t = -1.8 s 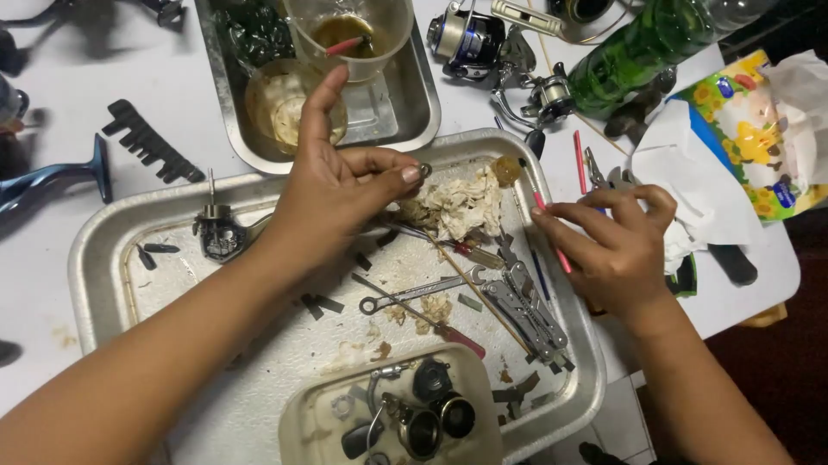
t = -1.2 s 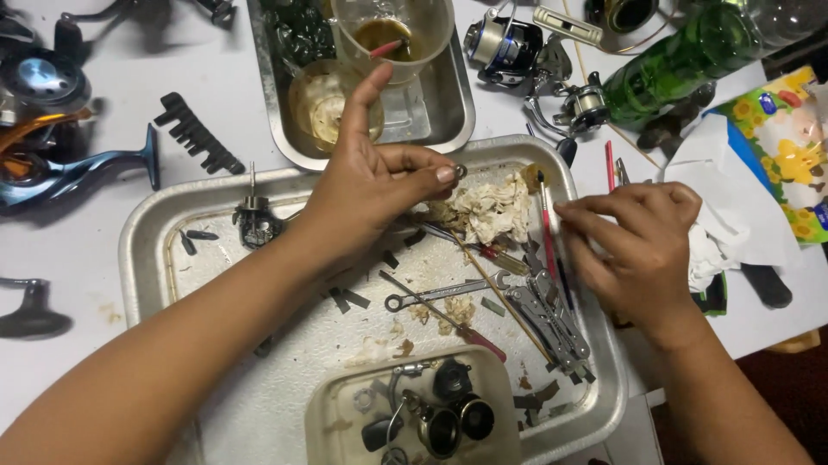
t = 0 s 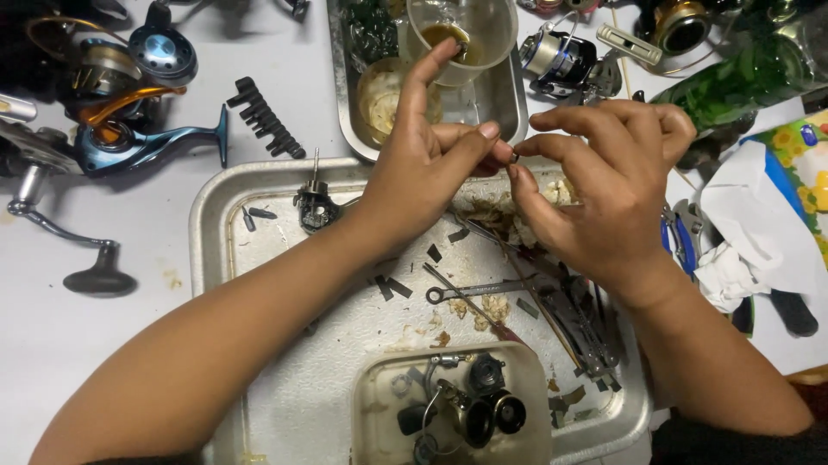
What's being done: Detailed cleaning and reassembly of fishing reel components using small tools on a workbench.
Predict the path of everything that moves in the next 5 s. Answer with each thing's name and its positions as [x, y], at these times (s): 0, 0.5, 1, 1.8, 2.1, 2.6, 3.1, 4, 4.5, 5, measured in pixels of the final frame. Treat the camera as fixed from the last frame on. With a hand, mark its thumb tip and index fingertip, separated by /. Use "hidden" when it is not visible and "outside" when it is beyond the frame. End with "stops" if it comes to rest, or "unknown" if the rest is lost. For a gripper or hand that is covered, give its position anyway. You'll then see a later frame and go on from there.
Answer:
small metal ball bearing: [514, 156] [517, 158] [554, 169] [525, 190] [512, 181] hidden hidden [526, 177] [530, 180] [536, 175]
left hand: [496, 134]/[452, 47] [500, 136]/[456, 46] [520, 168]/[485, 71] [520, 196]/[495, 83] [511, 188]/[472, 71] [508, 178]/[458, 69] [508, 172]/[454, 53] [509, 166]/[462, 68] [509, 170]/[468, 72] [512, 168]/[472, 71]
right hand: [513, 154]/[531, 147] [515, 161]/[533, 147] [555, 176]/[557, 161] [526, 196]/[533, 182] [510, 209]/[517, 175] [516, 208]/[520, 175] [511, 211]/[514, 157] [529, 185]/[543, 173] [527, 183]/[542, 174] [537, 181]/[544, 167]

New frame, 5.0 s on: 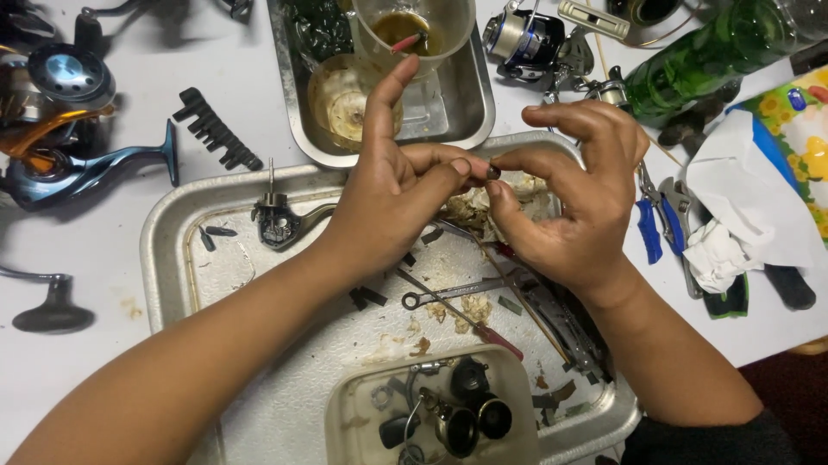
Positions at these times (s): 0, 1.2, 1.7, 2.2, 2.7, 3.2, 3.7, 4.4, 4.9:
small metal ball bearing: [493, 172] [499, 160] [498, 169] [495, 164] [494, 173] [496, 176] [499, 177] [577, 161] [527, 160]
left hand: [465, 167]/[416, 63] [473, 169]/[421, 61] [478, 176]/[426, 56] [469, 165]/[424, 68] [486, 187]/[422, 69] [474, 168]/[427, 73] [478, 171]/[434, 69] [484, 184]/[463, 73] [474, 175]/[461, 107]
right hand: [494, 178]/[503, 162] [507, 159]/[512, 157] [504, 172]/[511, 170] [502, 167]/[510, 161] [497, 171]/[505, 163] [499, 171]/[508, 166] [508, 172]/[516, 170] [590, 164]/[556, 165] [538, 162]/[520, 157]

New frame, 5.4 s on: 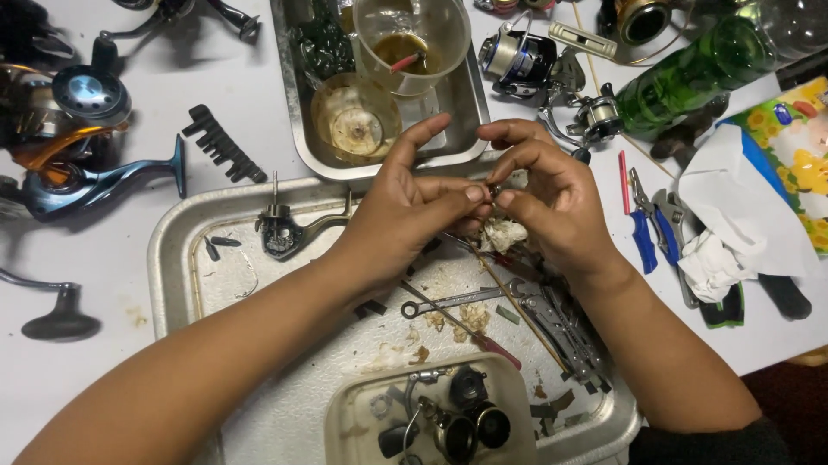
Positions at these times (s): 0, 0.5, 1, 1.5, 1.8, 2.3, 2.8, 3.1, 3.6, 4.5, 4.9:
thin pink-handled paintbrush: hidden hidden [568, 244] [566, 241] [610, 216] [612, 182] [599, 188] [599, 186] [644, 180] [612, 195] [606, 203]
left hand: [476, 200]/[449, 121] [483, 205]/[442, 107] [474, 202]/[435, 103] [471, 196]/[433, 107] [472, 197]/[434, 109] [473, 200]/[435, 111] [472, 198]/[434, 109] [472, 198]/[433, 108] [471, 198]/[432, 110] [483, 203]/[445, 113] [483, 205]/[443, 114]
right hand: [500, 196]/[497, 183] [514, 194]/[510, 176] [595, 199]/[598, 187] [570, 226]/[564, 231] [597, 203]/[604, 204] [585, 180]/[590, 170] [573, 185]/[577, 182] [579, 183]/[579, 181] [608, 180]/[617, 175] [571, 198]/[585, 192] [566, 204]/[578, 199]

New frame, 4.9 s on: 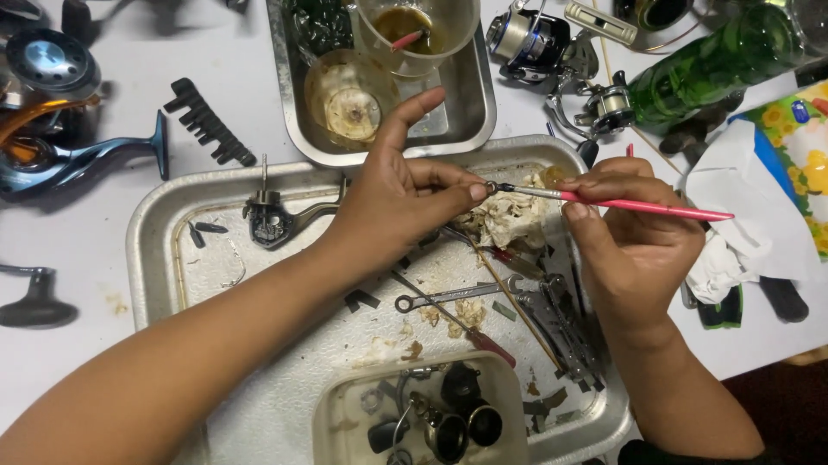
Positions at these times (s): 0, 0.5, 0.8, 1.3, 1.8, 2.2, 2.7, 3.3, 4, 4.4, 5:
small metal ball bearing: [490, 187] [491, 188] [492, 188] [492, 191] [497, 203] [497, 203] [498, 204] [494, 189] [495, 188] [495, 190] [498, 199]
thin pink-handled paintbrush: [613, 201] [620, 221] [614, 231] [610, 236] [609, 237] [623, 210] [620, 226] [544, 289] [557, 300] [593, 267] [609, 193]
left hand: [481, 198]/[443, 97] [483, 200]/[446, 97] [483, 202]/[446, 99] [484, 202]/[447, 101] [490, 216]/[455, 104] [487, 214]/[449, 97] [488, 216]/[448, 99] [481, 200]/[439, 103] [480, 198]/[437, 99] [481, 201]/[435, 98] [485, 210]/[439, 100]
right hand: [569, 200]/[582, 195] [569, 207]/[581, 202] [566, 218]/[576, 214] [564, 222]/[577, 218] [561, 216]/[574, 214] [576, 199]/[588, 198] [567, 211]/[583, 209] [530, 272]/[526, 282] [529, 283]/[529, 276] [557, 243]/[565, 245] [578, 199]/[588, 188]

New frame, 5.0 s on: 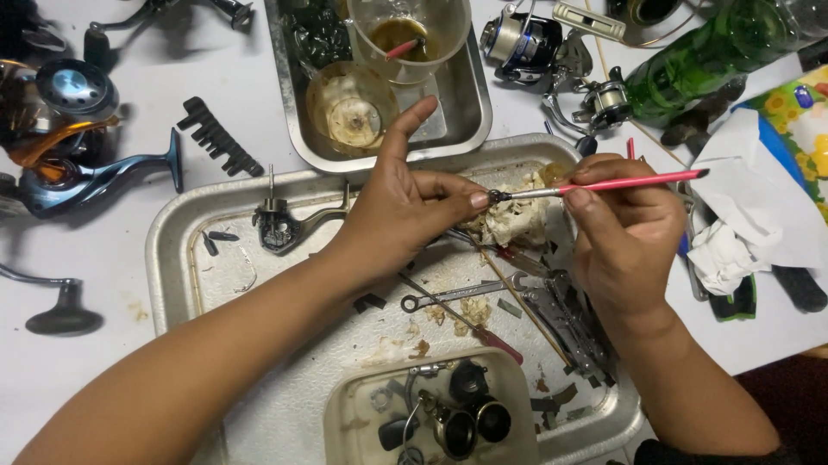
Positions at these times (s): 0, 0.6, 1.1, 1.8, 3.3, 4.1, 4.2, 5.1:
thin pink-handled paintbrush: [600, 185] [598, 175] [614, 227] [605, 237] [573, 277] [578, 261] [578, 262] [564, 283]
right hand: [572, 193]/[582, 181] [572, 179]/[581, 169] [564, 215]/[575, 211] [560, 214]/[572, 213] [535, 262]/[542, 252] [549, 233]/[546, 238] [547, 234]/[544, 238] [532, 280]/[532, 265]

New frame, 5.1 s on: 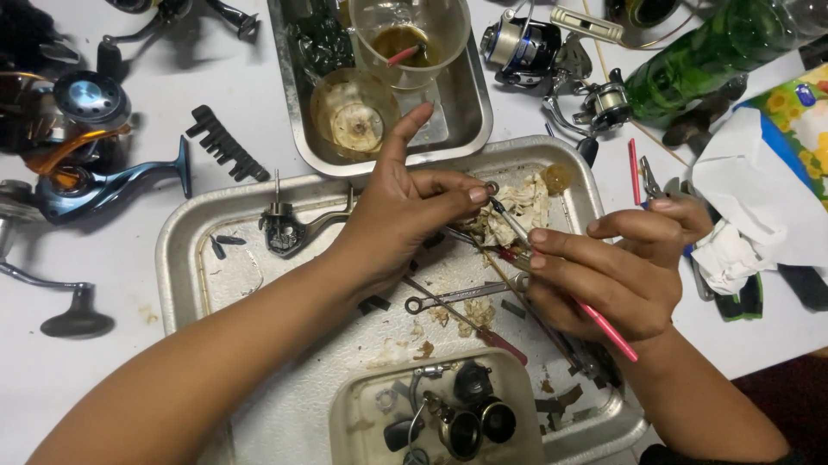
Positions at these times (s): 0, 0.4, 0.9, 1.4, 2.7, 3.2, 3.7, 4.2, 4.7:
small metal ball bearing: [492, 189] [493, 187] [494, 184] [492, 183] [493, 184] [493, 184] [493, 184] [483, 169] [458, 141]
thin pink-handled paintbrush: [564, 279] [566, 278] [590, 238] [590, 235] [591, 244] [590, 250] [583, 259] [676, 200] [584, 232]
left hand: [479, 200]/[431, 109] [480, 200]/[431, 108] [479, 198]/[430, 107] [480, 196]/[431, 107] [482, 197]/[431, 103] [481, 197]/[430, 104] [481, 197]/[431, 106] [472, 186]/[416, 90] [451, 157]/[379, 57]
right hand: [533, 276]/[532, 261] [534, 272]/[537, 256] [553, 219]/[566, 217] [555, 216]/[565, 217] [561, 219]/[566, 220] [557, 227]/[562, 231] [552, 233]/[554, 238] [632, 180]/[648, 162] [569, 219]/[570, 217]

